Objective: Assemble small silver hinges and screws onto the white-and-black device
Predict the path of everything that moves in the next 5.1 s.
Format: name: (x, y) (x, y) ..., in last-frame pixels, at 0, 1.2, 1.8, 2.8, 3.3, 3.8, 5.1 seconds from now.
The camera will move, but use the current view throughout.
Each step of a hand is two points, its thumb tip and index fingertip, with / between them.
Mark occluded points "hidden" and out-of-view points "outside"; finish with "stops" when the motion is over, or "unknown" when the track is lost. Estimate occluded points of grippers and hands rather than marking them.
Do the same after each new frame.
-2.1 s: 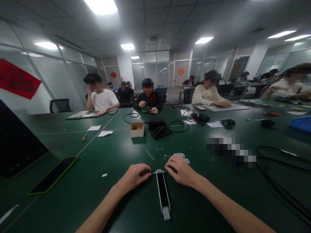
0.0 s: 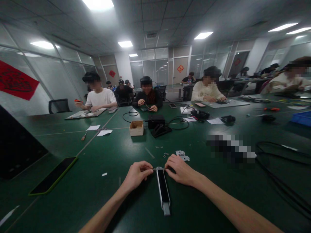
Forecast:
white-and-black device: (163, 190) (167, 194) (178, 191) (164, 192) stops
left hand: (155, 170)/(153, 170) (155, 173)/(154, 174) (156, 182)/(158, 186) (154, 173)/(154, 173) stops
right hand: (167, 169)/(166, 171) (167, 169)/(165, 171) (167, 170)/(166, 172) (167, 171)/(166, 171) (168, 158)/(167, 157) (169, 157)/(169, 158) (170, 159)/(170, 160)

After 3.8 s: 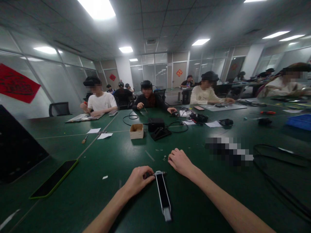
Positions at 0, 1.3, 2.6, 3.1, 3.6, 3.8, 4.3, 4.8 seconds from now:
left hand: (154, 178)/(154, 176) (154, 178)/(154, 176) (153, 172)/(155, 171) (148, 176)/(151, 175) (151, 177)/(154, 176) (154, 176)/(155, 176) (153, 178)/(151, 170) (149, 170)/(143, 177)
right hand: (169, 160)/(169, 161) (169, 162)/(170, 163) (158, 172)/(156, 173) (167, 171)/(166, 172) (166, 173)/(165, 174) (166, 173)/(165, 174) (184, 153)/(182, 152) (182, 158)/(180, 157)

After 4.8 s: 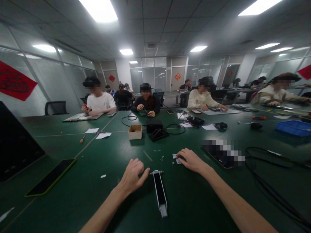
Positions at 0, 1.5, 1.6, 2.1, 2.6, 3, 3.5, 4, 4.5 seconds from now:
silver hinge plate: (179, 161) (142, 175) (141, 175) (144, 174) (144, 175) (145, 175) stops
silver hinge plate: (175, 156) (172, 178) (171, 178) (174, 174) (171, 174) (171, 174) stops
left hand: (148, 169)/(142, 175) (143, 173)/(142, 171) (142, 174)/(142, 171) (144, 173)/(144, 173) (146, 180)/(147, 176) (148, 180)/(149, 175) (149, 180)/(150, 176) (150, 179)/(151, 175) (151, 178)/(153, 174)
right hand: (179, 158)/(177, 158) (174, 176)/(168, 180) (173, 176)/(167, 178) (170, 179)/(169, 173) (170, 179)/(167, 171) (168, 177)/(165, 172) (167, 177)/(164, 171) (166, 178)/(162, 172) (165, 177)/(161, 172)

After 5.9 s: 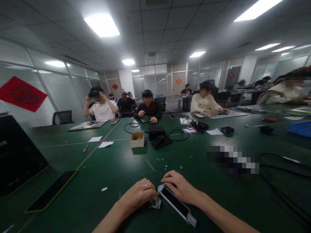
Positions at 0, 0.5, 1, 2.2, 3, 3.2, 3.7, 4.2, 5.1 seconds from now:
white-and-black device: (176, 205) (175, 204) (170, 205) (164, 207) stops
silver hinge plate: (155, 203) (154, 200) (153, 192) (151, 189) hidden hidden hidden hidden hidden
small silver nut: (165, 169) (165, 169) (165, 169) hidden hidden hidden hidden (165, 170) (158, 181)
left hand: (158, 197)/(158, 199) (156, 193)/(154, 194) (153, 190)/(155, 191) (153, 187)/(154, 187) (151, 187)/(154, 188) (151, 187)/(154, 188) (152, 187)/(154, 188) (151, 186)/(154, 187) (157, 185)/(159, 184)
right hand: (166, 182)/(160, 183) (166, 182)/(160, 183) (166, 182)/(162, 183) (169, 182)/(169, 183) (173, 170)/(171, 171) (174, 171)/(170, 170) (176, 173)/(170, 172) (167, 170)/(164, 171) (157, 183)/(159, 180)

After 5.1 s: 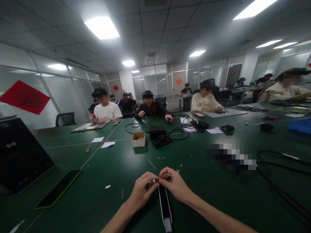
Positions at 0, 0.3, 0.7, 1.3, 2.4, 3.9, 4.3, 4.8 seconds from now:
small silver nut: (178, 171) (178, 171) hidden hidden (179, 170) hidden (177, 170) (167, 177)
right hand: (158, 180)/(160, 178) (164, 178)/(163, 176) (171, 181)/(170, 181) (175, 174)/(173, 174) (179, 170)/(179, 170) (172, 174)/(169, 171) (178, 172)/(177, 172) (171, 179)/(168, 179)

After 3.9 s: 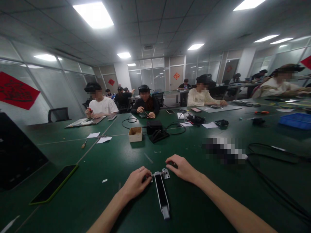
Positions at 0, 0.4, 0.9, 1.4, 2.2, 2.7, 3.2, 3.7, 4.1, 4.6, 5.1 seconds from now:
small silver nut: hidden (172, 163) (163, 170) (161, 171) (162, 171) (162, 170) (162, 170) hidden hidden hidden hidden
left hand: (150, 178)/(151, 178) (150, 178)/(152, 178) (150, 178)/(152, 178) (149, 178)/(151, 178) (151, 178)/(152, 178) (151, 178)/(152, 178) (150, 177)/(152, 178) (150, 178)/(152, 178) (149, 172)/(150, 172) (154, 172)/(155, 171) (152, 172)/(152, 169)
right hand: (168, 167)/(166, 164) (174, 165)/(173, 165) (167, 172)/(164, 172) (164, 173)/(163, 174) (166, 174)/(165, 174) (165, 175)/(164, 173) (166, 169)/(165, 172) (170, 165)/(165, 165) (167, 164)/(164, 163) (157, 171)/(152, 170) (163, 163)/(160, 156)

